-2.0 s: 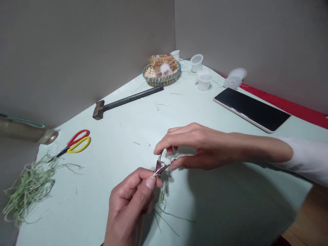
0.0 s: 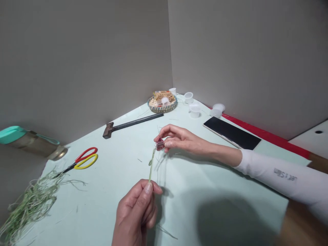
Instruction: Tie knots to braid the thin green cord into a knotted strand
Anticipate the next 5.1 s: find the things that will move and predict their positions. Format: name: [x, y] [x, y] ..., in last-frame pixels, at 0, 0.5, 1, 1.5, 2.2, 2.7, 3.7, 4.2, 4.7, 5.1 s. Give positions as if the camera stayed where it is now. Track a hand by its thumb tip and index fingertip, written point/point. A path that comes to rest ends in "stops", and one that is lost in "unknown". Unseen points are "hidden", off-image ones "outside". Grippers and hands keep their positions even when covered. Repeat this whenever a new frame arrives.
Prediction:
maroon binder clip: [160, 145] [135, 141] [136, 154] [137, 157] [142, 160] stops
knotted bundle of thin green cord: [151, 172] [139, 171] [143, 183] [141, 185] [150, 188] [166, 192] [159, 186] [161, 197] [155, 191] [156, 186]
left hand: [151, 179]/[161, 193] [145, 178]/[154, 190] [151, 191]/[160, 206] [148, 191]/[158, 205] [159, 197]/[168, 212] [176, 225]/[185, 224] [154, 176]/[156, 174] [155, 175]/[157, 177] [154, 177]/[157, 185] [161, 179]/[162, 188]
right hand: [165, 143]/[159, 139] [138, 140]/[130, 138] [139, 152]/[132, 151] [141, 157]/[135, 153] [153, 159]/[149, 156] [155, 189]/[159, 194] [169, 207]/[173, 214] outside [155, 178]/[156, 186] [150, 175]/[154, 181]

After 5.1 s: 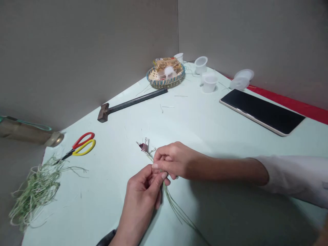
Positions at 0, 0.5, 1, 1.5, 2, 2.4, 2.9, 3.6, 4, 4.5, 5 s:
knotted bundle of thin green cord: [162, 178] [162, 163] [162, 162] [160, 159] [158, 161] stops
left hand: [168, 169]/[169, 177] [138, 154]/[139, 140] [144, 153]/[144, 151] [142, 151]/[142, 146] [157, 161]/[158, 164] [161, 163]/[157, 164] [158, 163]/[156, 172] [156, 163]/[155, 165] [163, 163]/[158, 172] [160, 163]/[159, 172] [159, 166]/[156, 170]
right hand: [154, 166]/[159, 172] [162, 161]/[164, 164] [164, 162]/[167, 168] [168, 161]/[170, 169] [167, 163]/[169, 173] [167, 163]/[168, 171] [169, 164]/[168, 171] [169, 166]/[169, 173] stops

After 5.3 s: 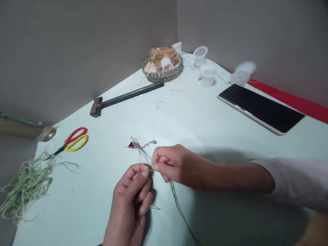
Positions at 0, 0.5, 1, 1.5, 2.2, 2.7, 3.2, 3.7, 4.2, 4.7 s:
left hand: [148, 166]/[147, 172] [147, 164]/[148, 173] [147, 164]/[147, 174] [150, 163]/[147, 174] [150, 163]/[148, 173] [150, 166]/[146, 179] [149, 164]/[149, 176] [148, 165]/[147, 179] [149, 168]/[152, 178] [151, 167]/[155, 171]
right hand: [156, 168]/[158, 172] [154, 171]/[158, 176] [154, 170]/[161, 177] [158, 166]/[163, 174] [155, 166]/[160, 171] [153, 169]/[159, 174] [158, 165]/[160, 169] [157, 168]/[160, 169] [161, 171]/[153, 180] [172, 189]/[163, 192]

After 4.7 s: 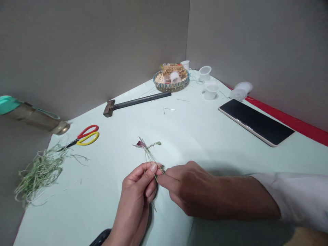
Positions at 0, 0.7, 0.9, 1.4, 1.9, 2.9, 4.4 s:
left hand: [157, 163]/[160, 167] [151, 163]/[161, 163] [153, 162]/[161, 167] [155, 163]/[155, 173] [157, 163]/[154, 175] [157, 164]/[155, 178] [145, 169]/[147, 168]
right hand: [174, 185]/[166, 188] [178, 194]/[177, 198] [177, 195]/[174, 197] [173, 198]/[154, 188] [154, 175]/[154, 169] [160, 167]/[161, 170] [164, 169]/[164, 170]

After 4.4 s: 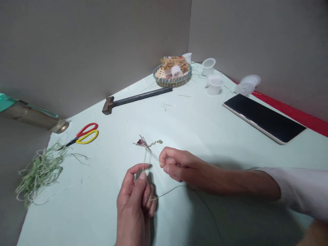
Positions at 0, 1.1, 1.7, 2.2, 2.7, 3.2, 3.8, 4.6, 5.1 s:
knotted bundle of thin green cord: [152, 162] [151, 161] [156, 165] [159, 163] [159, 162] [156, 157] [157, 158] [157, 160] [158, 162]
left hand: [147, 169]/[148, 167] [140, 173]/[139, 175] [161, 188]/[171, 177] unknown
right hand: [166, 168]/[167, 169] [166, 169]/[163, 171] [162, 173]/[165, 178] [165, 172]/[169, 176] [164, 173]/[168, 177] [166, 170]/[166, 174] [171, 171]/[173, 177] [169, 169]/[176, 178] [170, 169]/[176, 179]

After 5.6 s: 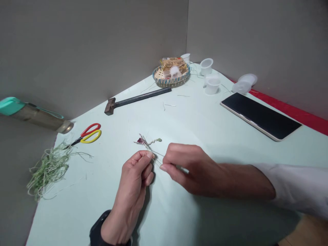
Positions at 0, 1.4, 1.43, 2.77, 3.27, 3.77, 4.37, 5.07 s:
left hand: [152, 150]/[152, 158] [151, 151]/[153, 159] [150, 151]/[153, 159] [152, 184]/[162, 164] [154, 214]/[156, 190] [127, 202]/[127, 185] [156, 152]/[157, 160] [155, 151]/[156, 152]
right hand: [165, 166]/[171, 173] [154, 161]/[153, 158] [154, 160]/[154, 159] [159, 159]/[156, 163] [159, 161]/[162, 164] [153, 163]/[154, 162] [158, 157]/[160, 162] [158, 157]/[160, 161]

